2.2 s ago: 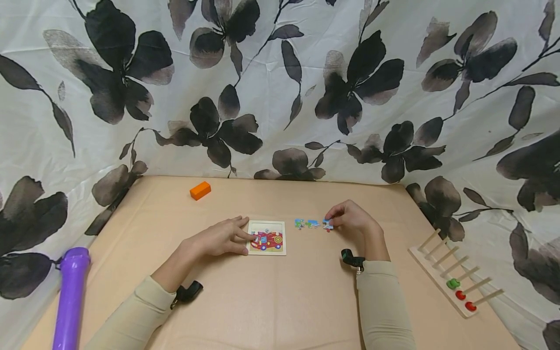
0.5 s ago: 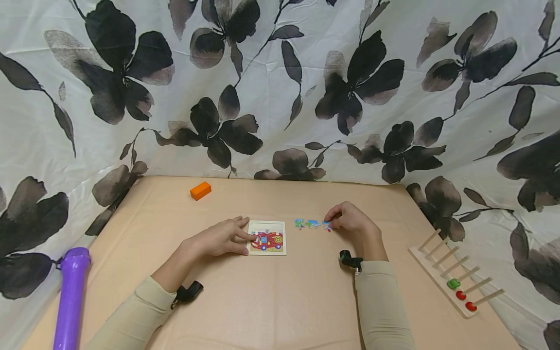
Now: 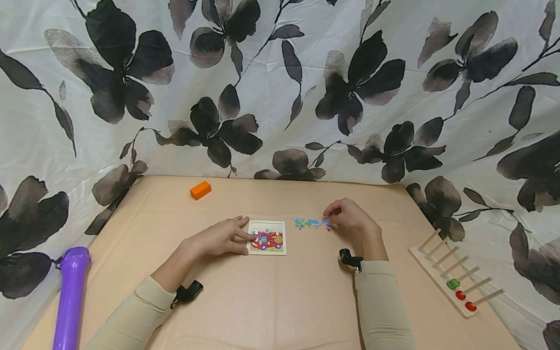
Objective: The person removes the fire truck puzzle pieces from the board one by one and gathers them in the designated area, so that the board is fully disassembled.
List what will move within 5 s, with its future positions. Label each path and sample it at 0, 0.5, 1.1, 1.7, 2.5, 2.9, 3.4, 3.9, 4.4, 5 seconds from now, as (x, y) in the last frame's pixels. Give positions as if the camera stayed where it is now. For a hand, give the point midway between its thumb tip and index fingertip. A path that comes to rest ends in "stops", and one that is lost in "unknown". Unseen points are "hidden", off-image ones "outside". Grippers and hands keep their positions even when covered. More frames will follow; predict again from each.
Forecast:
right hand: (326, 219) (291, 214) (267, 227) (258, 233) stops

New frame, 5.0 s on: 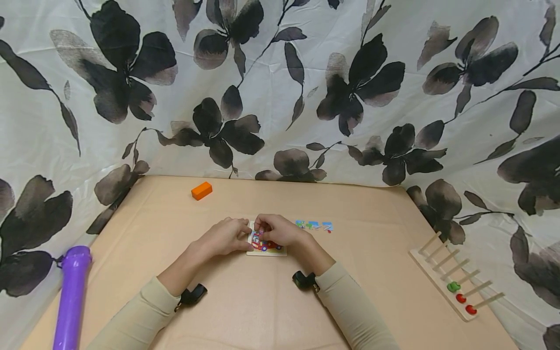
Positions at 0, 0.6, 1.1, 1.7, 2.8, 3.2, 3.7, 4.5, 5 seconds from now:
red, white and blue puzzle piece: (257, 236) (257, 237) (257, 236) (257, 235) (276, 220) (290, 220) (298, 225) (301, 233) (301, 235)
right hand: (255, 235) (255, 234) (255, 233) (256, 232) (278, 219) (291, 219) (299, 222) (301, 231) (301, 233)

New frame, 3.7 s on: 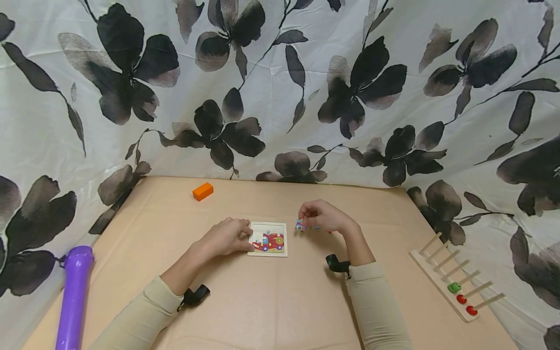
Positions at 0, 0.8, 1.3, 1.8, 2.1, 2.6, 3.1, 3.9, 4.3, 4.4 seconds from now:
red, white and blue puzzle piece: (299, 226) (302, 234) (302, 236) (302, 237) (302, 238) (302, 238) (302, 239) (302, 239) hidden hidden
right hand: (300, 223) (302, 232) (302, 234) (301, 235) (301, 236) (301, 233) (294, 216) (274, 224) (267, 232) (266, 233)

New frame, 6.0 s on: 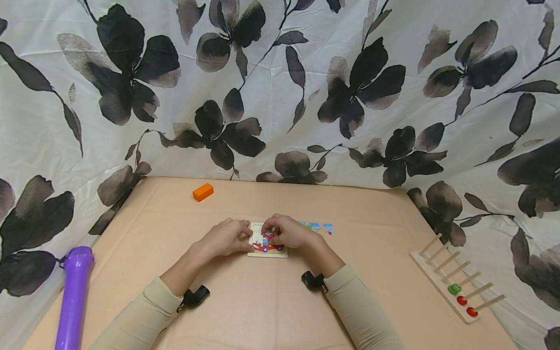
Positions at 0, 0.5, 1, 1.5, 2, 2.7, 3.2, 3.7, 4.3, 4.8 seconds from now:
red puzzle piece with blue truck window: (267, 240) (267, 240) (267, 240) (268, 239) (269, 236) (292, 229) (309, 226) (314, 235) stops
right hand: (263, 240) (262, 240) (263, 238) (264, 235) (266, 232) (290, 223) (308, 222) (315, 231) (315, 234) (313, 236)

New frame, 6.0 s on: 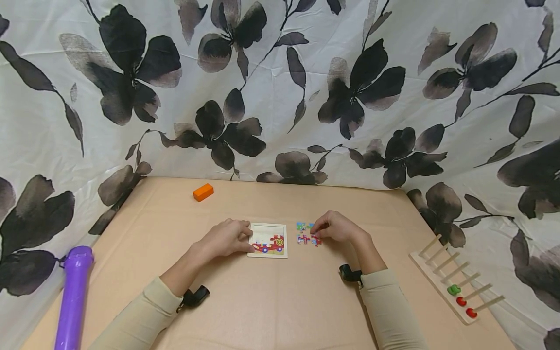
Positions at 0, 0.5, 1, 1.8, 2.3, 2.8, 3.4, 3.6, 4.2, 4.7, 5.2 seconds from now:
right hand: (312, 237) (312, 239) (308, 224) (289, 222) (279, 231) (274, 237) stops

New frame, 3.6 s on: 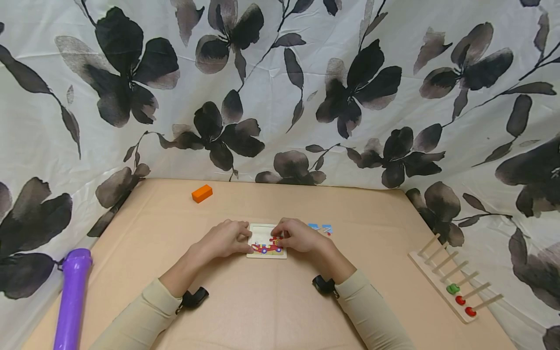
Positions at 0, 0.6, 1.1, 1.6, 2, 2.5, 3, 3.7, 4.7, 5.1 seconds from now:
red puzzle piece with yellow hose reel: (277, 242) (278, 239) (278, 239) (277, 240) (277, 240) (278, 237) (279, 236) (281, 234) (307, 228) (320, 226)
right hand: (271, 241) (273, 240) (273, 240) (273, 239) (274, 240) (275, 239) (276, 238) (280, 235) (307, 226) (320, 223)

